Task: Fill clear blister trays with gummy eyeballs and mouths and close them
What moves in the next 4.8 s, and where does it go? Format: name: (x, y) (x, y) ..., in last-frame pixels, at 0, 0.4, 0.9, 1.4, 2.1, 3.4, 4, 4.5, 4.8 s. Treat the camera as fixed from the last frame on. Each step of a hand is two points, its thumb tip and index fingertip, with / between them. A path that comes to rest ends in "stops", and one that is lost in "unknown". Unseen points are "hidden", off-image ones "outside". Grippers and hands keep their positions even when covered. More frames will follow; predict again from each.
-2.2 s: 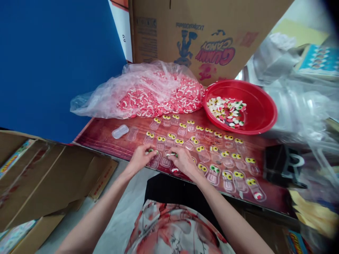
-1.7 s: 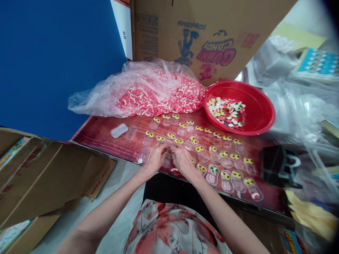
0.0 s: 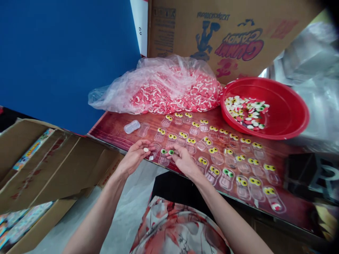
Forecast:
handful of red gummy mouths: hidden hidden hidden hidden hidden (161, 85) (162, 84) (163, 73) (164, 72)
green gummy eyeball: (146, 150) (151, 148) hidden hidden (154, 145) stops
left hand: (149, 152)/(149, 145) (151, 146)/(149, 145) (152, 146)/(155, 144) (151, 147)/(155, 146) (146, 138)/(149, 136) (157, 83)/(157, 83) (159, 86)/(160, 84) (152, 68)/(155, 67) (155, 69)/(154, 66)
right hand: (171, 156)/(166, 152) (161, 151)/(157, 150) (158, 147)/(157, 148) (155, 150)/(155, 150) (173, 138)/(170, 141) (168, 81)/(167, 81) (166, 89)/(164, 86) unknown

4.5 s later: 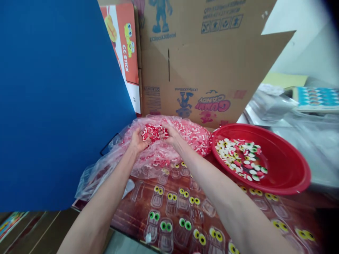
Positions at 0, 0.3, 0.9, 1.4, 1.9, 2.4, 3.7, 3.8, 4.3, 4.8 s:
handful of red gummy mouths: (155, 133) (156, 134) (202, 174) (184, 183) (178, 201) (186, 196) (184, 198) (182, 198) (186, 190) (195, 175)
red and white gummy mouth: hidden hidden hidden hidden (164, 191) (163, 180) hidden hidden hidden hidden
left hand: (145, 130)/(147, 130) (147, 132)/(146, 130) (154, 157)/(156, 152) (155, 164)/(156, 164) (166, 193)/(165, 189) (162, 181)/(163, 182) (162, 180)/(164, 180) (166, 180)/(167, 183) (177, 183)/(179, 185) (175, 173)/(175, 175)

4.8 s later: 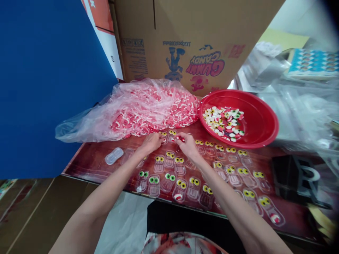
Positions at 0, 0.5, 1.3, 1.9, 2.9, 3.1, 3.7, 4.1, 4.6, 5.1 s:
handful of red gummy mouths: (181, 139) (173, 136) (180, 143) hidden (209, 158) (209, 159) (206, 152) (223, 161) (215, 152) (210, 151)
left hand: (162, 140)/(162, 142) (162, 140)/(162, 139) (177, 142)/(178, 144) (179, 147)/(181, 146) (200, 152)/(202, 151) (200, 154)/(204, 153) (202, 153)/(202, 153) (199, 149)/(199, 149) (212, 152)/(216, 151) (208, 151)/(209, 150)
right hand: (176, 140)/(173, 140) (175, 138)/(170, 138) (180, 145)/(179, 148) (195, 145)/(193, 146) (207, 154)/(205, 151) (205, 154)/(205, 149) (211, 151)/(209, 152) (222, 153)/(224, 152) (215, 148)/(215, 154) (217, 152)/(216, 156)

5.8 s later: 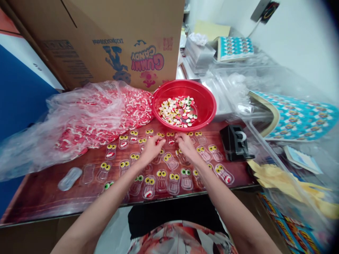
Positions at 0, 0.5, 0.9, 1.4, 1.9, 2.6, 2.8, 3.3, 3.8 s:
handful of red gummy mouths: (159, 142) (167, 145) (167, 145) (165, 145) (169, 146) (174, 150) (178, 148) (184, 155) (173, 163)
red and white gummy mouth: hidden hidden hidden hidden hidden hidden (194, 142) (205, 140) (203, 140)
left hand: (164, 141)/(164, 143) (171, 142)/(169, 142) (169, 145)/(169, 142) (171, 146)/(167, 144) (178, 147)/(174, 145) (182, 146)/(181, 144) (186, 148)/(180, 145) (193, 148)/(188, 149) (179, 156)/(176, 153)
right hand: (178, 140)/(175, 139) (187, 138)/(187, 140) (186, 139)/(185, 138) (184, 140)/(183, 139) (182, 140)/(180, 143) (196, 141)/(193, 139) (192, 143)/(189, 144) (205, 140)/(204, 140) (186, 153)/(184, 155)

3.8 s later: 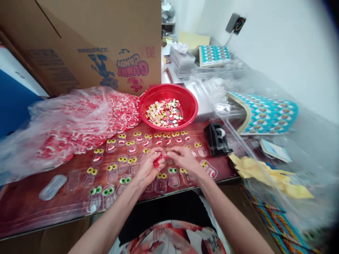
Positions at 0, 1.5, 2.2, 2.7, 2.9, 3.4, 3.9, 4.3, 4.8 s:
handful of red gummy mouths: (158, 161) (168, 178) (173, 176) (173, 175) (174, 177) (175, 177) (176, 177) (176, 178) (148, 185)
left hand: (163, 154)/(161, 151) (168, 165)/(172, 168) (176, 174)/(178, 170) (179, 169)/(180, 167) (181, 171)/(179, 169) (170, 159)/(173, 158) (171, 161)/(173, 162) (184, 178)/(181, 173) (158, 179)/(157, 177)
right hand: (170, 151)/(169, 154) (173, 173)/(167, 175) (195, 154)/(193, 155) (179, 168)/(174, 167) (179, 169)/(176, 169) (187, 158)/(181, 158) (200, 162)/(199, 157) (179, 171)/(180, 166) (164, 163)/(165, 162)

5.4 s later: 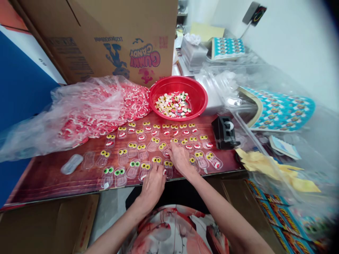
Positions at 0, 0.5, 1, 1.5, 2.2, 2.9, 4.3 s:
handful of red gummy mouths: hidden hidden hidden (144, 173) (133, 175) (158, 171) (174, 184)
left hand: (165, 176)/(167, 173) (151, 149)/(152, 148) (147, 148)/(149, 145) (148, 162)/(148, 162) (140, 169)/(139, 167) (168, 170)/(166, 166) (179, 166)/(183, 172)
right hand: (169, 150)/(169, 148) (177, 160)/(175, 159) (170, 172)/(167, 173) (172, 173)/(165, 168) (157, 168)/(152, 169) (175, 170)/(171, 169) (199, 168)/(194, 169)

